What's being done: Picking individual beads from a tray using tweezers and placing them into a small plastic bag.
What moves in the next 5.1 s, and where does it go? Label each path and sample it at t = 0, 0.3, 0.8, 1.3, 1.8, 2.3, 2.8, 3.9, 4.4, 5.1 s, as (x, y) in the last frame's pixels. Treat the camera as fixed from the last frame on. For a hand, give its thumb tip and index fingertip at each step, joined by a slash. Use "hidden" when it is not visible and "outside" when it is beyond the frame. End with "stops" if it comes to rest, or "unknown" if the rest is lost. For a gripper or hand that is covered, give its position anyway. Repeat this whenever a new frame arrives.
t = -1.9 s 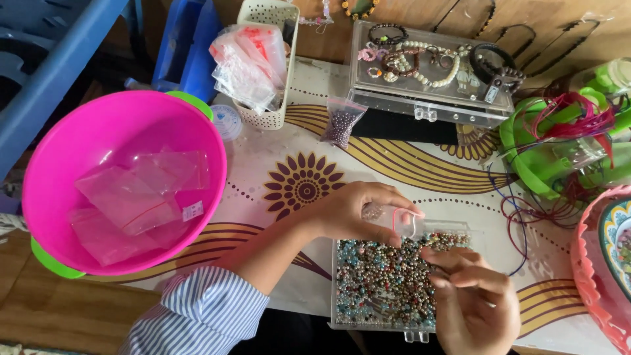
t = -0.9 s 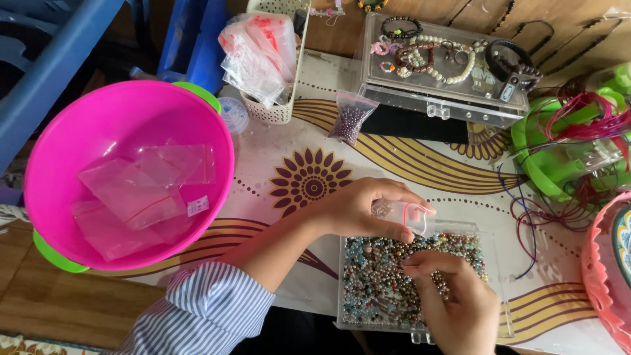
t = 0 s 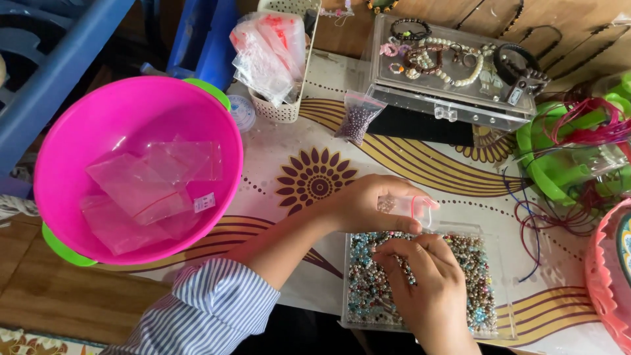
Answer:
small clear zip bag with red seal: (405, 207) (405, 208) (406, 212) (404, 210) (404, 210) (406, 215) (407, 217) stops
metal tweezers: (399, 260) (406, 261) (542, 275) (415, 299) (413, 282) (498, 281) (409, 285) (431, 290) (423, 295) (475, 283)
left hand: (419, 229)/(433, 207) (420, 231)/(434, 207) (417, 236)/(435, 208) (415, 235)/(433, 206) (415, 236)/(436, 209) (417, 242)/(439, 214) (416, 242)/(437, 217) (415, 245)/(439, 219) (416, 246)/(438, 220) (416, 249)/(439, 225)
right hand: (383, 249)/(382, 251) (395, 252)/(393, 256) (509, 265)/(552, 263) (399, 303)/(408, 290) (394, 283)/(401, 277) (461, 279)/(490, 282) (391, 286)/(393, 281) (411, 295)/(417, 283) (408, 295)/(408, 284) (454, 285)/(467, 281)

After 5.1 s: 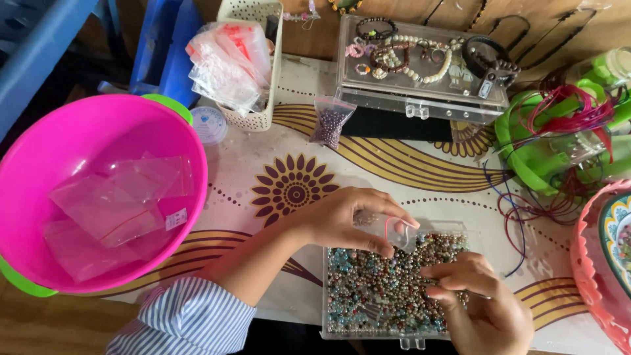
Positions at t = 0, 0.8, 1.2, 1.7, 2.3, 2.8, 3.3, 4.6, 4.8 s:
small clear zip bag with red seal: (382, 226) (384, 227) (384, 228) (386, 230) (374, 228) (371, 214) (413, 196) (410, 218) (410, 219)
metal tweezers: (452, 286) (428, 296) (408, 295) (422, 298) (456, 290) (441, 284) (438, 316) (446, 320) (441, 314)
left hand: (389, 255)/(415, 227) (390, 256)/(415, 227) (388, 258)/(415, 228) (390, 260)/(415, 229) (387, 252)/(401, 215) (395, 225)/(390, 191) (430, 223)/(437, 187) (421, 242)/(437, 212) (420, 244)/(437, 213)
right hand: (430, 290)/(443, 285) (414, 298)/(418, 294) (394, 295)/(394, 286) (411, 300)/(409, 302) (456, 288)/(456, 292) (430, 291)/(437, 280) (434, 320)/(433, 311) (447, 321)/(438, 321) (436, 314)/(434, 314)

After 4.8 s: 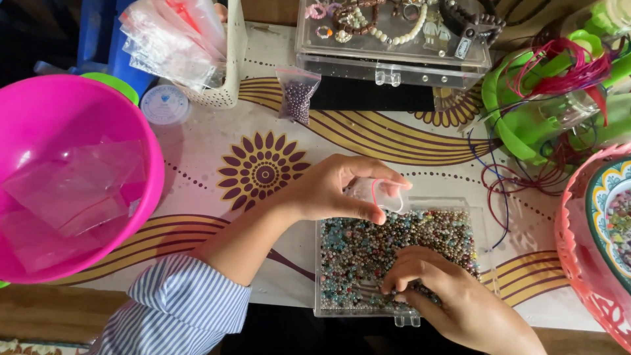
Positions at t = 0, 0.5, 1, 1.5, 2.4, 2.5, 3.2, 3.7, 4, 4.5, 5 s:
small clear zip bag with red seal: (374, 193) (377, 200) (375, 200) (376, 201) (379, 209) (379, 209) (381, 209) (380, 213) (376, 186) (378, 179) (385, 195)
metal tweezers: (404, 290) (415, 289) (442, 269) (402, 288) (451, 246) (462, 250) (421, 289) (449, 250) (399, 268) (390, 257) (428, 200)
left hand: (379, 220)/(405, 186) (382, 227)/(408, 197) (381, 230)/(409, 196) (381, 230)/(409, 199) (381, 245)/(411, 208) (383, 243)/(410, 207) (384, 240)/(411, 206) (383, 247)/(413, 212) (387, 209)/(407, 183) (389, 208)/(407, 161) (389, 223)/(413, 180)
right hand: (400, 290)/(397, 290) (414, 287)/(414, 298) (437, 274)/(447, 271) (400, 293)/(391, 291) (437, 246)/(452, 254) (447, 247)/(465, 258) (419, 288)/(410, 293) (433, 250)/(449, 256) (387, 268)/(389, 262) (382, 260)/(376, 253) (437, 206)/(457, 201)

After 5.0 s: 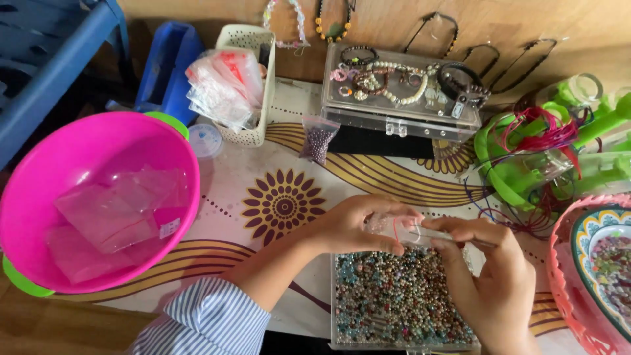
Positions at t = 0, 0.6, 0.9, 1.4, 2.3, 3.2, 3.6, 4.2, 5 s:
small clear zip bag with red seal: (395, 228) (391, 221) (394, 230) (394, 232) (390, 214) (390, 218) (394, 233) (391, 223) (391, 225)
metal tweezers: (434, 234) (395, 291) (415, 287) (405, 292) (402, 282) (417, 283) (453, 264) (390, 288) (446, 286)
left hand: (400, 252)/(419, 217) (401, 244)/(417, 213) (402, 253)/(422, 225) (401, 255)/(421, 228) (397, 225)/(418, 210) (400, 235)/(419, 215) (399, 256)/(425, 224) (399, 243)/(417, 215) (398, 244)/(417, 219)
right hand: (441, 239)/(458, 234) (392, 290)/(383, 286) (414, 288)/(407, 283) (402, 293)/(394, 287) (389, 284)/(387, 277) (402, 287)/(400, 283) (456, 271)/(470, 273) (383, 289)/(377, 283) (436, 294)/(445, 289)

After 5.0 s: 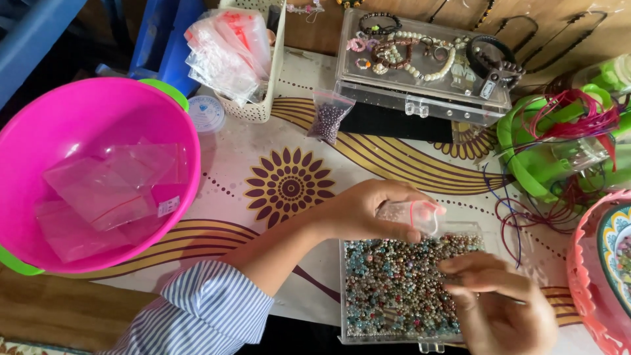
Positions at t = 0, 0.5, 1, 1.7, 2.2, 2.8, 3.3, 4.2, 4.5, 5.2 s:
small clear zip bag with red seal: (407, 215) (407, 209) (409, 226) (405, 203) (408, 227) (402, 197) (401, 201) (403, 204) (403, 205) (405, 209)
metal tweezers: (466, 283) (395, 290) (476, 262) (410, 276) (475, 260) (412, 265) (427, 266) (415, 268) (411, 268) (428, 269)
left hand: (416, 237)/(435, 209) (419, 231)/(436, 207) (414, 254)/(444, 224) (419, 225)/(436, 197) (413, 256)/(445, 223) (417, 218)/(434, 191) (418, 222)/(433, 195) (417, 228)/(435, 200) (417, 230)/(436, 200) (416, 232)/(436, 206)
right hand: (454, 291)/(465, 286) (386, 284)/(382, 287) (476, 268)/(492, 273) (397, 275)/(393, 271) (479, 263)/(488, 267) (398, 269)/(399, 259) (414, 271)/(414, 263) (402, 271)/(402, 263) (400, 270)/(398, 264) (419, 272)/(416, 267)

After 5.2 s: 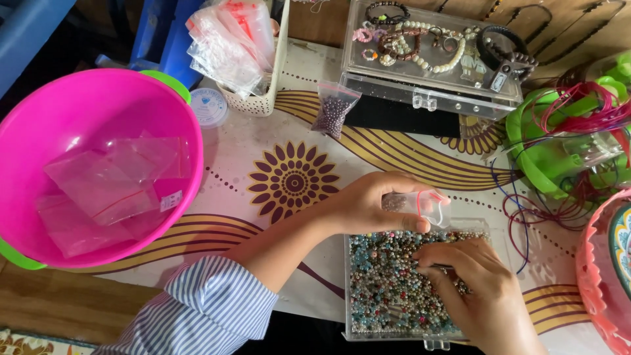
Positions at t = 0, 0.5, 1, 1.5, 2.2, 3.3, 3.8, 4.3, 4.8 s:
metal tweezers: (436, 265) (419, 263) (418, 263) (426, 265) (418, 264) (413, 262) (455, 277) (469, 262) (442, 254)
left hand: (425, 228)/(444, 201) (425, 229)/(444, 203) (424, 230)/(444, 204) (427, 233)/(445, 209) (425, 234)/(445, 210) (426, 233)/(442, 210) (425, 242)/(447, 214) (425, 232)/(444, 210) (426, 234)/(446, 212)
right hand: (426, 268)/(423, 264) (406, 265)/(406, 262) (407, 264)/(406, 260) (413, 266)/(412, 262) (406, 263)/(406, 261) (400, 262)/(399, 258) (439, 272)/(440, 275) (453, 263)/(454, 259) (427, 260)/(428, 250)

